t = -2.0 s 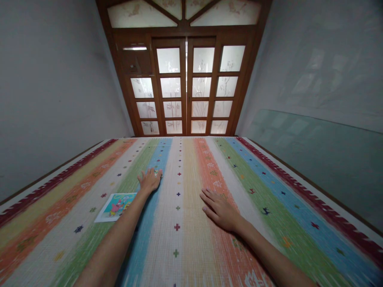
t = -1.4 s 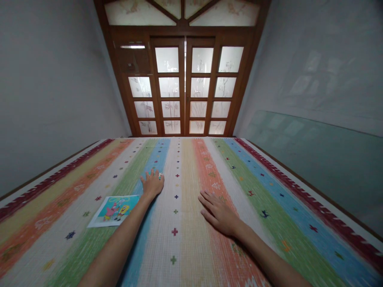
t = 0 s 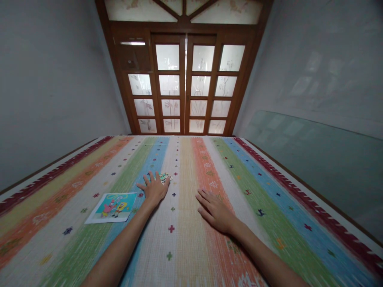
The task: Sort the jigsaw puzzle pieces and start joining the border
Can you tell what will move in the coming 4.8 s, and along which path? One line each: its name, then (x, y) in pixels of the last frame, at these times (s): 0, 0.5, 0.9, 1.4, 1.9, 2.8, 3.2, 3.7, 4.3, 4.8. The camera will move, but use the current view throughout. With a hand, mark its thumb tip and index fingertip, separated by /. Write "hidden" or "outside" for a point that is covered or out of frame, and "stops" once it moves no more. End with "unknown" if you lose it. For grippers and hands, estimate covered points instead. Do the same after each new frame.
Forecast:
cartoon puzzle reference picture: (113, 207) (113, 207) (123, 194) (127, 192) stops
pile of jigsaw pieces: (164, 179) (163, 179) (164, 178) (165, 180) (167, 178) (176, 184) (175, 187) (181, 187) (187, 197) (186, 206)
left hand: (167, 178)/(156, 173) (165, 182)/(154, 176) (166, 179)/(156, 173) (160, 178)/(154, 172) (171, 179)/(165, 171) (183, 191)/(182, 181) (181, 192)/(168, 178) (189, 191)/(184, 178) (192, 203)/(193, 192) (184, 193)/(180, 178)

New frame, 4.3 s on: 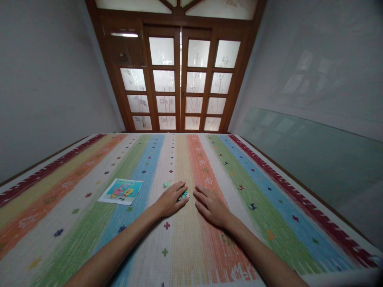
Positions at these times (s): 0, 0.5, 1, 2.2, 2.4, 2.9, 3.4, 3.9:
pile of jigsaw pieces: (183, 195) (181, 203) (189, 203) (180, 219) stops
left hand: (188, 200)/(189, 189) (180, 190)/(175, 175) (192, 214)/(193, 194) (171, 188)/(175, 190) (172, 201)/(176, 191) (165, 224)/(167, 219) (164, 224)/(166, 221) (166, 218)/(165, 219)
right hand: (197, 204)/(192, 194) (198, 200)/(193, 195) (199, 199)/(193, 196) (187, 208)/(184, 203) (187, 230)/(178, 208) (189, 219)/(183, 215) (179, 238)/(171, 224) (183, 229)/(181, 233)

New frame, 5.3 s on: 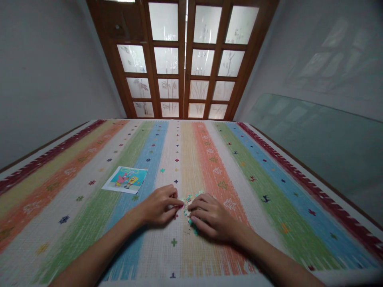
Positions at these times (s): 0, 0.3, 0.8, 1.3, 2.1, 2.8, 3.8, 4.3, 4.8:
pale green jigsaw piece: hidden (180, 195) hidden hidden hidden hidden (162, 168) stops
left hand: (177, 209)/(181, 213) (174, 208)/(180, 208) (174, 201)/(182, 200) (173, 202)/(180, 199) (170, 183)/(167, 172) (173, 189)/(174, 178) (193, 208)/(194, 207) (181, 192)/(184, 194) (163, 184)/(165, 188)
right hand: (192, 219)/(189, 222) (192, 219)/(189, 223) (187, 230)/(179, 205) (185, 230)/(178, 206) (189, 217)/(184, 194) (196, 210)/(190, 203) (201, 203)/(192, 200) (199, 205)/(189, 199) (197, 207)/(189, 200)

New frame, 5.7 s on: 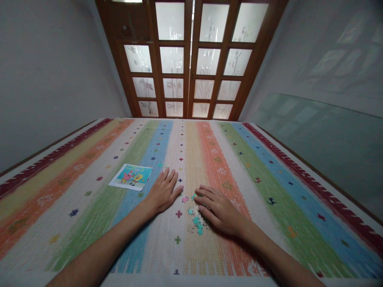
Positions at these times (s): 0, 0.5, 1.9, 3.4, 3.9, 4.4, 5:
left hand: (182, 187)/(178, 175) (181, 182)/(177, 169) (180, 184)/(181, 172) (158, 167)/(158, 169) (156, 166)/(156, 167) (154, 167)/(154, 169) (153, 169)/(154, 167)
right hand: (201, 208)/(193, 201) (201, 208)/(193, 202) (206, 200)/(199, 199) (206, 211)/(204, 214) stops

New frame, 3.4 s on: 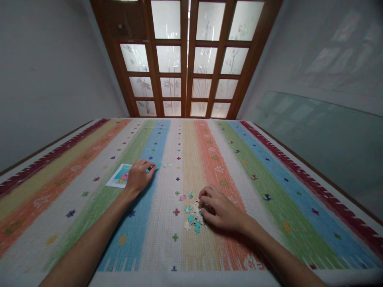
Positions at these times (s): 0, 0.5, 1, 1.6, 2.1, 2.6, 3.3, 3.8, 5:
turquoise jigsaw piece: hidden hidden hidden hidden hidden hidden (191, 219) hidden (175, 166)
left hand: (155, 166)/(156, 169) (153, 165)/(153, 167) (151, 166)/(151, 168) (151, 168)/(152, 167) (154, 168)/(155, 166) (170, 180)/(172, 183) (191, 225)/(190, 220) (182, 200)/(180, 207) (179, 177)/(177, 171)
right hand: (203, 209)/(201, 212) (204, 210)/(202, 212) (204, 210)/(202, 212) (204, 210)/(202, 212) (203, 210)/(202, 213) (205, 206)/(202, 207) (195, 220)/(193, 221) stops

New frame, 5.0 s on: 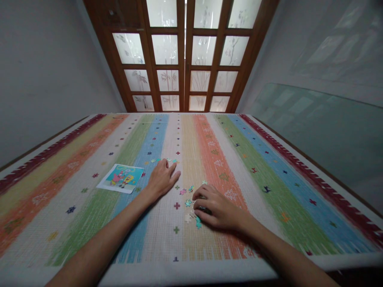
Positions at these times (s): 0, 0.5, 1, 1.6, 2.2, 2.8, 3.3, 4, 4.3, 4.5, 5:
dark and white jigsaw piece: hidden hidden hidden hidden (173, 178) (152, 172) (149, 168) (152, 166) stops
left hand: (179, 172)/(176, 166) (179, 174)/(180, 165) (184, 207)/(190, 205) (189, 222)/(187, 213) (171, 177)/(172, 182) (157, 174)/(153, 177) (153, 168)/(151, 171) (172, 181)/(172, 181) (193, 214)/(189, 215) (193, 214)/(187, 216) (185, 209)/(184, 211)
right hand: (196, 211)/(196, 214) (196, 211)/(196, 214) (196, 212)/(196, 213) (198, 211)/(199, 213) (198, 211)/(200, 214) (198, 212)/(199, 214) (197, 211)/(199, 215) (199, 210)/(198, 212) (201, 209)/(202, 211) (204, 207)/(204, 210) (204, 203)/(205, 207)

